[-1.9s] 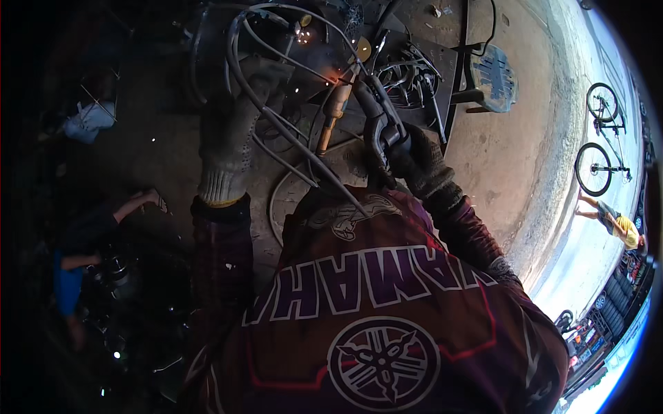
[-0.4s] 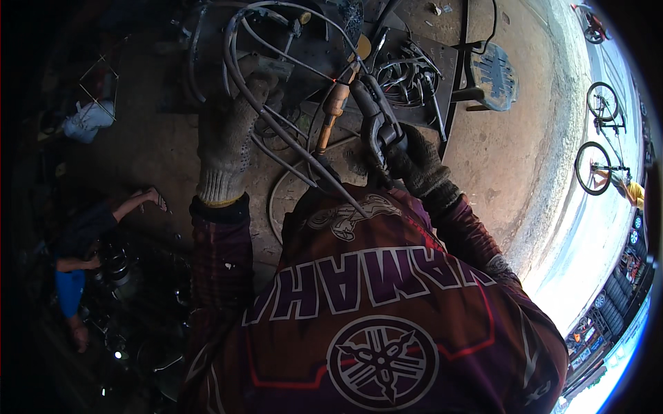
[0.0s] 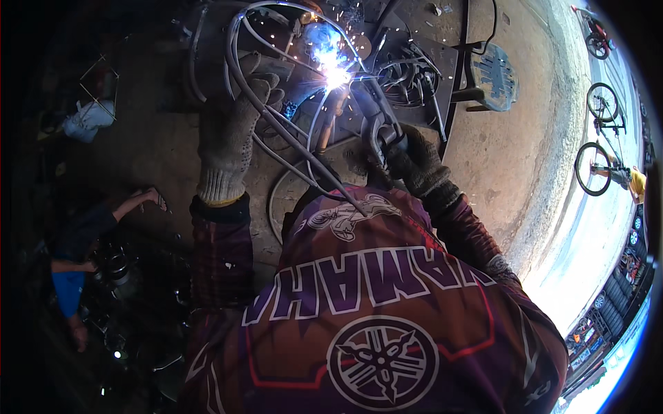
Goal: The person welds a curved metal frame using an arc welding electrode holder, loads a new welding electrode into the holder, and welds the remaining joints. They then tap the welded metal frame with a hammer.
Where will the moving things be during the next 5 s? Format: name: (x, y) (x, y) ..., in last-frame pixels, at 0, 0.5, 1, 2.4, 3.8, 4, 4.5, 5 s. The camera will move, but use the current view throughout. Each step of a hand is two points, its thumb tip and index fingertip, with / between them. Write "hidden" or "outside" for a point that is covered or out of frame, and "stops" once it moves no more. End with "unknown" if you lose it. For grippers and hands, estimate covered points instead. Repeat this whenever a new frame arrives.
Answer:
curved metal rod frame: (290, 83) (290, 84) (292, 83) (287, 114) (295, 157) (294, 157) (297, 161) (296, 181)
welding electrode holder: (379, 122) (381, 121) (379, 123) (378, 142) (371, 174) (371, 171) (374, 173) (377, 174)
left hand: (261, 81)/(255, 63) (261, 88)/(254, 66) (266, 86)/(255, 62) (243, 114)/(246, 84) (239, 152)/(247, 122) (237, 157)/(247, 127) (258, 163)/(255, 141) (269, 184)/(265, 157)
right hand: (387, 150)/(385, 128) (391, 152)/(390, 126) (388, 154)/(388, 128) (387, 172)/(387, 146) (380, 204)/(383, 167) (379, 203)/(382, 167) (379, 194)/(377, 172) (378, 201)/(372, 191)

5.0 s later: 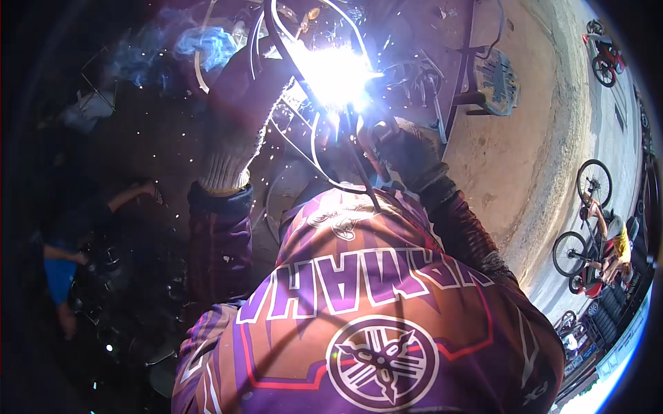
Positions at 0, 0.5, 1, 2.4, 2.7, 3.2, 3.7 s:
curved metal rod frame: (307, 79) (322, 79) (337, 56) (327, 53) (324, 49) (332, 45) (351, 48)
welding electrode holder: (379, 122) (392, 120) (401, 106) (419, 109) stops
left hand: (280, 75)/(279, 56) (279, 76)/(296, 58) (304, 44)/(307, 31) (282, 36)/(277, 40) (242, 45)/(274, 38) (253, 51)/(275, 52) (296, 57)/(309, 50)
right hand: (379, 150)/(374, 139) (400, 147)/(400, 123) (409, 129)/(409, 110) (426, 137)/(423, 114) stops

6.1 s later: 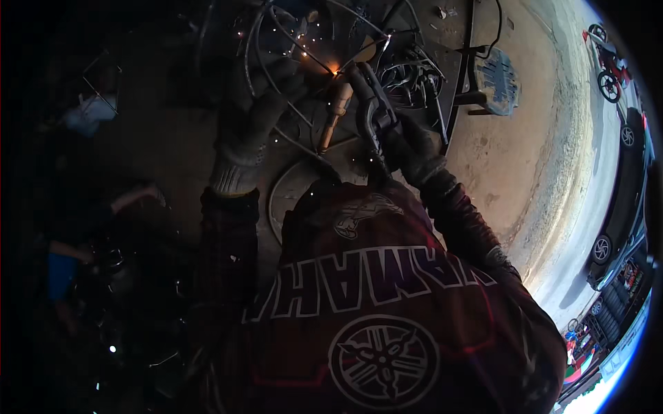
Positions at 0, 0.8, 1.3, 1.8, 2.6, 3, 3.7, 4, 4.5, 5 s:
curved metal rod frame: (316, 64) (318, 71) (316, 70) (314, 71) (321, 50) (323, 47) (333, 38) (334, 30) (345, 14) (344, 11)
welding electrode holder: (375, 110) (380, 113) (375, 114) (376, 114) (380, 98) (376, 97) (382, 93) (390, 82) (389, 76) (376, 80)
left hand: (281, 95)/(267, 51) (279, 94)/(271, 57) (280, 94)/(266, 58) (282, 100)/(265, 60) (282, 71)/(268, 35) (284, 64)/(273, 36) (300, 59)/(286, 29) (299, 46)/(279, 17) (315, 18)/(293, 2) (317, 15)/(293, 1)
right hand: (385, 130)/(379, 115) (391, 136)/(389, 117) (385, 138)/(385, 121) (381, 140)/(381, 122) (388, 122)/(387, 108) (389, 119)/(386, 105) (385, 121)/(385, 105) (402, 104)/(396, 87) (404, 94)/(397, 80) (389, 107)/(400, 73)

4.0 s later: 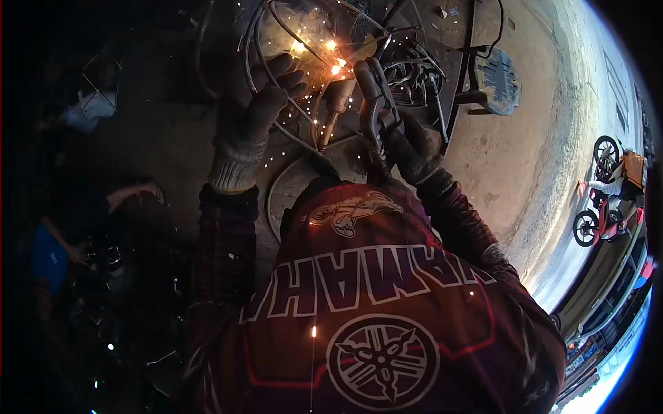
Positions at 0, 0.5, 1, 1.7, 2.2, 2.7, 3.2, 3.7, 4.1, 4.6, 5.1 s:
curved metal rod frame: (317, 62) (328, 44) (326, 42) (330, 48) (333, 47) (335, 49) (346, 35) (351, 32) (362, 25) (379, 15) (380, 15)
welding electrode holder: (379, 108) (379, 99) (366, 102) (366, 104) (368, 102) (373, 102) (382, 92) (381, 88) (388, 84) (418, 71) (423, 75)
left hand: (280, 89)/(261, 47) (293, 59)/(275, 28) (295, 56)/(274, 28) (296, 71)/(273, 33) (298, 68)/(276, 31) (301, 78)/(277, 25) (314, 50)/(298, 23) (321, 44)/(296, 17) (337, 40)/(308, 9) (353, 23)/(331, 4) (347, 24)/(337, 4)
right hand: (389, 133)/(385, 111) (392, 122)/(388, 101) (378, 132)/(391, 94) (378, 135)/(391, 98) (379, 134)/(391, 98) (386, 127)/(385, 111) (389, 118)/(396, 86) (389, 119)/(397, 85) (397, 108)/(397, 82) (425, 92)/(426, 68) (431, 97)/(428, 74)

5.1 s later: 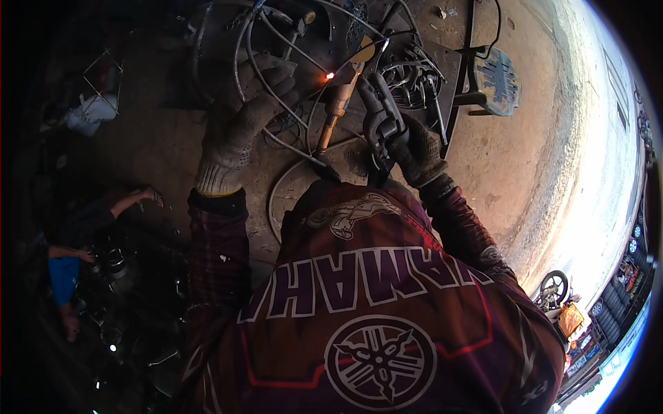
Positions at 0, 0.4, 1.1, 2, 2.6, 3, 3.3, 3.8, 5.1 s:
curved metal rod frame: (313, 67) (316, 66) (296, 56) (284, 54) (284, 52) (286, 36) (286, 27) (286, 24) (276, 41)
welding electrode holder: (382, 116) (387, 124) (395, 124) (396, 121) (404, 129) (403, 125) (392, 123) (391, 126) (383, 98)
left hand: (270, 96)/(271, 61) (276, 96)/(268, 59) (231, 83)/(232, 71) (213, 94)/(199, 87) outside outside outside outside outside
right hand: (389, 142)/(391, 112) (396, 150)/(399, 116) (402, 150)/(404, 118) (406, 147)/(406, 116) (412, 155)/(414, 126) (409, 152)/(412, 125) (403, 152)/(404, 121) (400, 154)/(403, 121) (398, 130)/(399, 90)

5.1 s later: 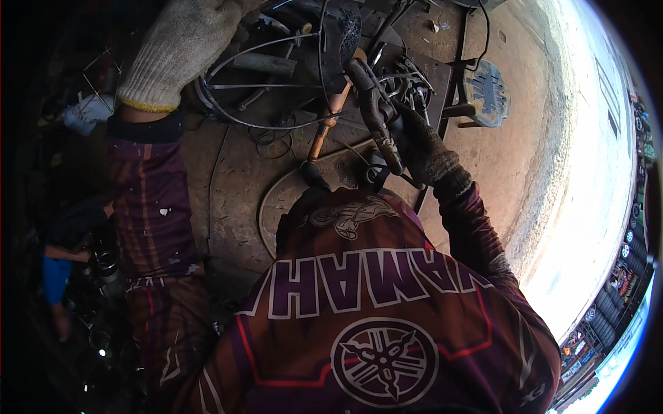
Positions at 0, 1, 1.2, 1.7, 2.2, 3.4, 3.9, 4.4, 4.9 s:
curved metal rod frame: (275, 52) (270, 60) (269, 62) (264, 63) (273, 63) (276, 62) (272, 65) stops
welding electrode holder: (374, 110) (359, 111) (358, 111) (357, 112) (364, 110) (362, 114) (357, 114) stops
left hand: outside outside/(254, 18) (275, 1)/(264, 17) (283, 11)/(278, 9) (278, 11)/outside (279, 5)/outside outside (301, 12)/(304, 0) (304, 5)/outside
right hand: (389, 141)/(390, 103) (376, 152)/(376, 104) (377, 150)/(377, 101) (379, 146)/(374, 121) (383, 139)/(373, 114) (379, 145)/(368, 120) (376, 136)/(374, 105) (374, 140)/(368, 114) (390, 117)/(374, 104)

